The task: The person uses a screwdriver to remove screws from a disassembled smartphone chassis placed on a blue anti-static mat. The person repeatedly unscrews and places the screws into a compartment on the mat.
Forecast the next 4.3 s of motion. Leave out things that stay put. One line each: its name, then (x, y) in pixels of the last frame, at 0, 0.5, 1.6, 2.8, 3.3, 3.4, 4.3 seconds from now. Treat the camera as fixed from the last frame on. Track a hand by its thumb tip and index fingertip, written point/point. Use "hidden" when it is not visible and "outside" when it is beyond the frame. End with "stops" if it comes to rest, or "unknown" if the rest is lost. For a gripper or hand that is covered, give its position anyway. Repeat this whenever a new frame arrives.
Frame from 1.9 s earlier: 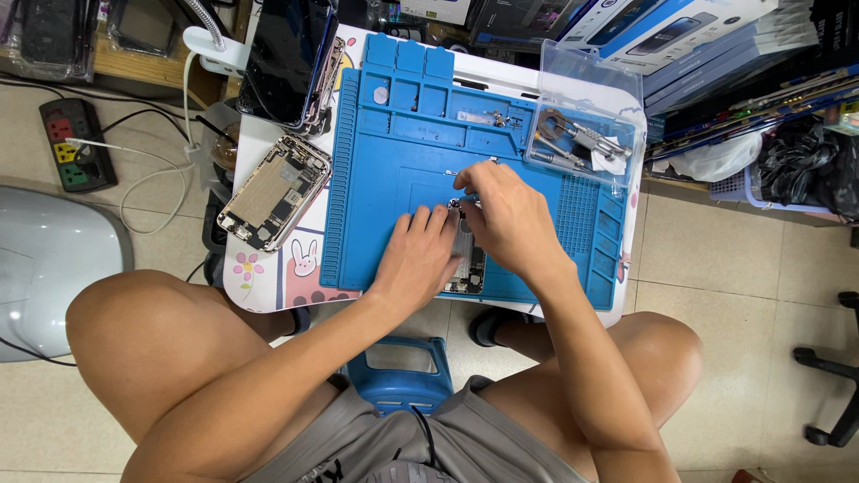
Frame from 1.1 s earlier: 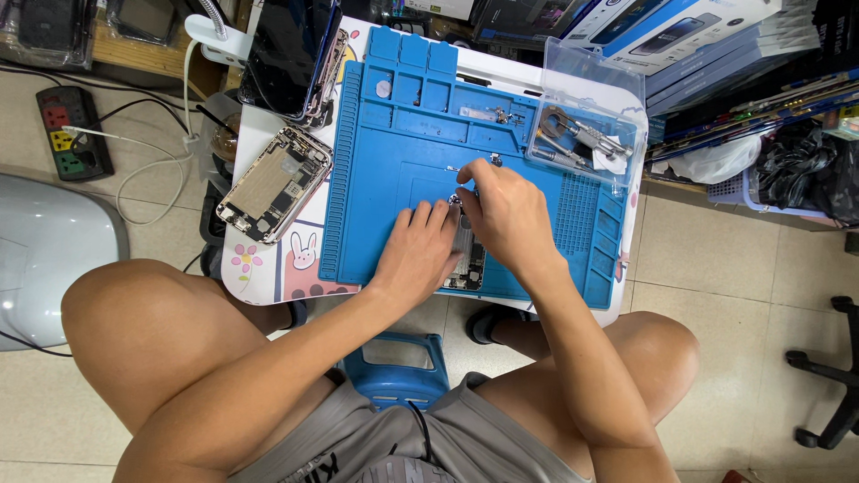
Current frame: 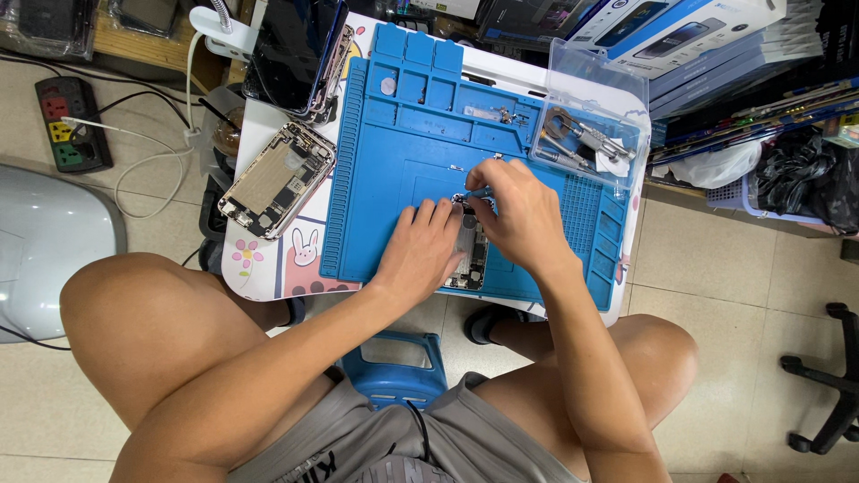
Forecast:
blue-handled precision screwdriver: (478, 193) (475, 193) (475, 191) (476, 196) (477, 193) (476, 193) (603, 149)
right hand: (476, 199)/(476, 189) (469, 198)/(462, 180) (470, 190)/(465, 173) (459, 189)/(474, 177) (471, 188)/(469, 175) (472, 196)/(468, 175) (583, 136)/(585, 132)

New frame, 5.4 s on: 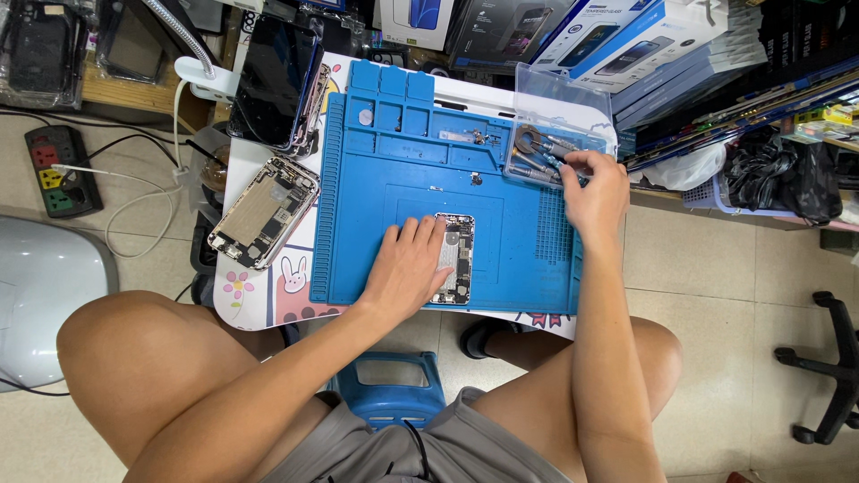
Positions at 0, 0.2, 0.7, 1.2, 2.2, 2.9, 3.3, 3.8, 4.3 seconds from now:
silver-handled precision screwdriver: (577, 156) (576, 156) (580, 156) (561, 170) (465, 203) (445, 211) stops
right hand: (566, 169)/(568, 160) (575, 165)/(577, 155) (574, 160)/(580, 154) (558, 162)/(553, 160) (459, 199)/(466, 204) (460, 195)/(448, 180) (455, 200)/(447, 194) (453, 208)/(445, 193) (455, 200)/(444, 189)

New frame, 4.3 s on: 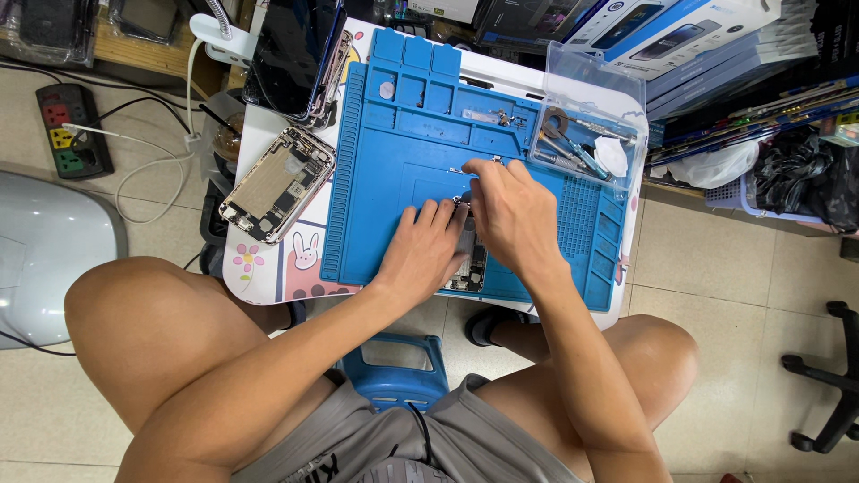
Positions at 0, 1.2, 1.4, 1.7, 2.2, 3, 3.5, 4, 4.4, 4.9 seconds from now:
right hand: (479, 183)/(467, 171) (474, 196)/(473, 178) (476, 193)/(476, 176) (473, 197)/(475, 179) (472, 198)/(472, 179) (473, 195)/(473, 177) (467, 189)/(479, 182) (463, 184)/(483, 191) (474, 187)/(465, 177) (476, 185)/(472, 175)

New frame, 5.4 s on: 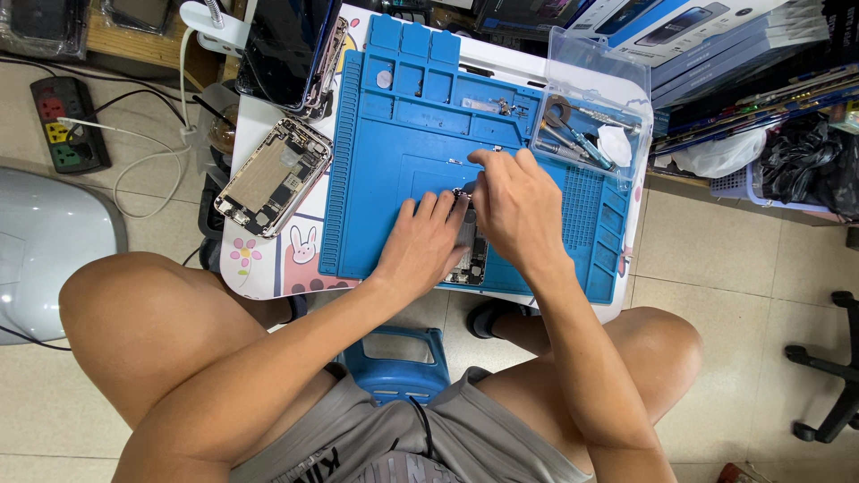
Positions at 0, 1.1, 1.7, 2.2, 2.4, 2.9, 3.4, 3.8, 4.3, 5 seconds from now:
silver-handled precision screwdriver: (471, 188) (472, 186) (481, 186) stops
right hand: (485, 173)/(474, 159) (480, 177)/(472, 163) (472, 185)/(475, 163) (479, 178)/(484, 157) stops

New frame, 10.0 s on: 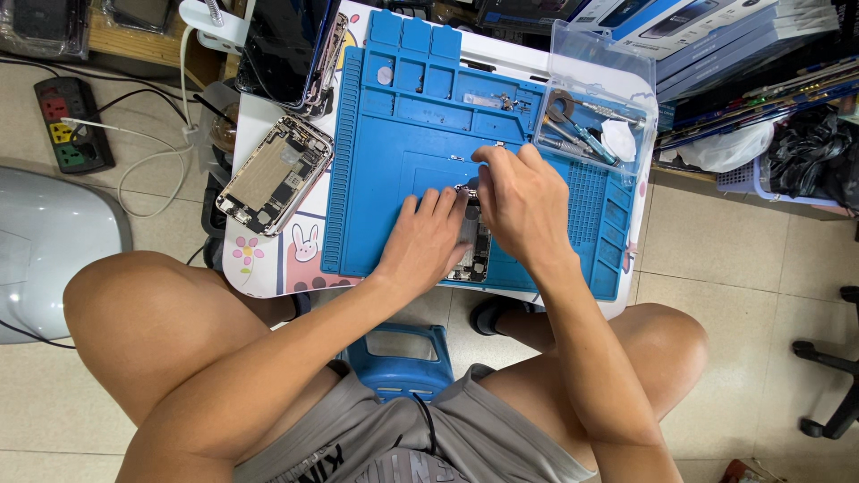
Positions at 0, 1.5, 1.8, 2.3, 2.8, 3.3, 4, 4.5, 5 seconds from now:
blue-handled precision screwdriver: (588, 137) (588, 137) (588, 137) (588, 137) (588, 137) (597, 139) (600, 138) (539, 172) (523, 172)
silver-handled precision screwdriver: (476, 182) (492, 172) (586, 123) (609, 116) (606, 120) stops
right hand: (488, 170)/(478, 160) (508, 163)/(497, 153) (595, 125)/(594, 119) (630, 127)/(623, 118) (619, 139)/(615, 124) (601, 148)/(604, 146) (602, 146)/(606, 143) (532, 164)/(534, 170) (511, 165)/(508, 172)

